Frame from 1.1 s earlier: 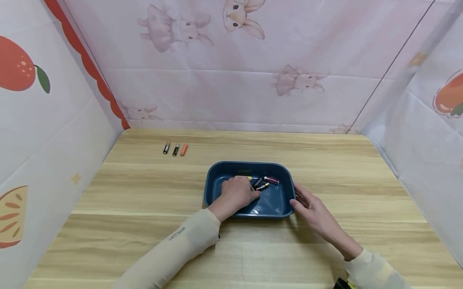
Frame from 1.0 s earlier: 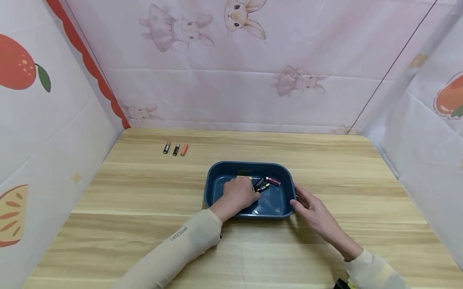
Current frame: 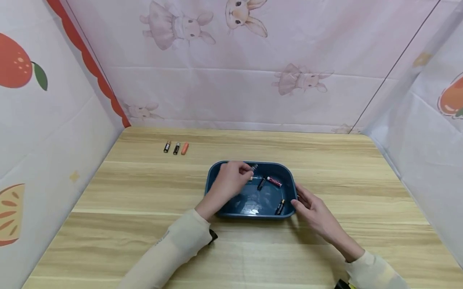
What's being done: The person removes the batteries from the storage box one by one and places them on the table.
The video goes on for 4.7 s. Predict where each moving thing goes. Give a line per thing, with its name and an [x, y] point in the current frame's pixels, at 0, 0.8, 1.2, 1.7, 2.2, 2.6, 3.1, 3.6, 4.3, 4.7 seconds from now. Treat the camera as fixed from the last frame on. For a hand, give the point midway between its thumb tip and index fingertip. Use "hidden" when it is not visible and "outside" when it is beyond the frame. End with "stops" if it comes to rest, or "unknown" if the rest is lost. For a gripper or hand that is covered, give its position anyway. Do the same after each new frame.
black battery: [254, 168] [197, 130] [194, 142] [193, 147] stops
left hand: [248, 171] [195, 132] [193, 147] [191, 153] [191, 152] [192, 152] [201, 137] [232, 151] [242, 176] [239, 179]

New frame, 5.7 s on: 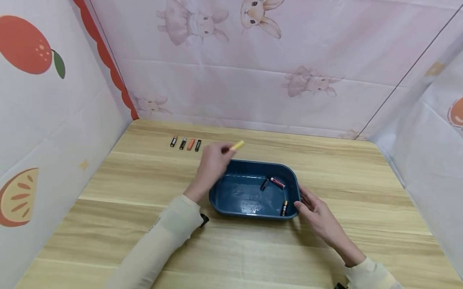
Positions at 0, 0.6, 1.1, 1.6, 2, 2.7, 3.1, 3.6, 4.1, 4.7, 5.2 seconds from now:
yellow battery: [237, 146] [206, 143] [203, 145] [204, 145] [204, 145] hidden hidden [207, 147] stops
black and blue battery: [265, 184] [265, 184] [265, 184] [265, 184] [265, 184] [265, 184] [265, 184] [265, 184] [266, 182] [267, 179] [260, 148]
left hand: [232, 150] [204, 145] [203, 150] [204, 150] [204, 150] [207, 135] [237, 143] [263, 170] [264, 182] [262, 185] [257, 154]

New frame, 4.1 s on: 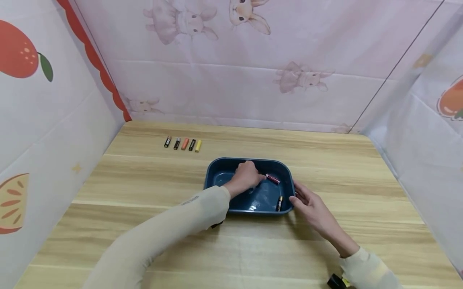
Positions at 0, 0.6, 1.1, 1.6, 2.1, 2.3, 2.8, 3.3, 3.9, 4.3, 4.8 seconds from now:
black and blue battery: [260, 179] [261, 177] [254, 146] [221, 121] [209, 132] [205, 137] [206, 144] stops
left hand: [258, 180] [256, 183] [250, 152] [219, 129] [206, 139] [203, 143] [205, 148] [203, 149] [205, 150] stops

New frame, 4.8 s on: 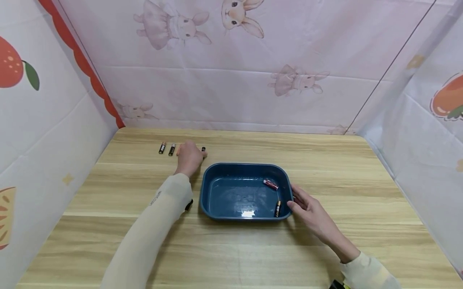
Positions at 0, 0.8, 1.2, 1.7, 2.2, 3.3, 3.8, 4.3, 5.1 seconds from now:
black and gold battery: [277, 209] [277, 209] [277, 209] [277, 209] [277, 209] [278, 207] [279, 206] [265, 178] [204, 137]
left hand: [201, 157] [206, 143] [225, 145] [251, 171] [267, 188] [277, 207] [276, 207] [260, 186] [202, 140]

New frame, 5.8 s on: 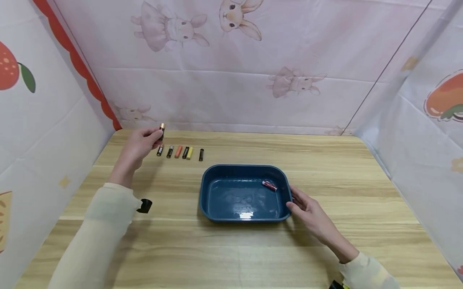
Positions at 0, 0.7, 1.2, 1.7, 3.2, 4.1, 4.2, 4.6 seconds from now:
black and gold battery: [161, 131] [149, 143] [150, 149] stops
left hand: [160, 132] [147, 143] [148, 148] [149, 149] [151, 135] [188, 144] [192, 146] [221, 156]

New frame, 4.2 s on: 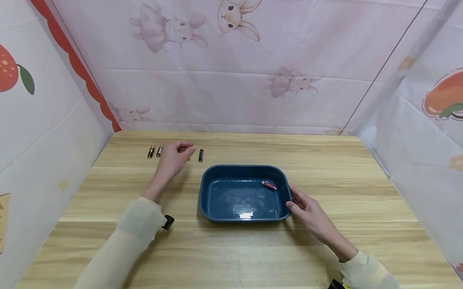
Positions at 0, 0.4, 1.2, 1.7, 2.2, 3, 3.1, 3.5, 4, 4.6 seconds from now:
dark red battery: [269, 185] [269, 185] [269, 185] [271, 186] [271, 189] [265, 190] [264, 190] [260, 181] [215, 137] [205, 151]
left hand: [192, 146] [221, 156] [262, 179] [267, 186] [268, 195] [258, 190] [257, 190] [254, 185] [214, 141] [204, 154]

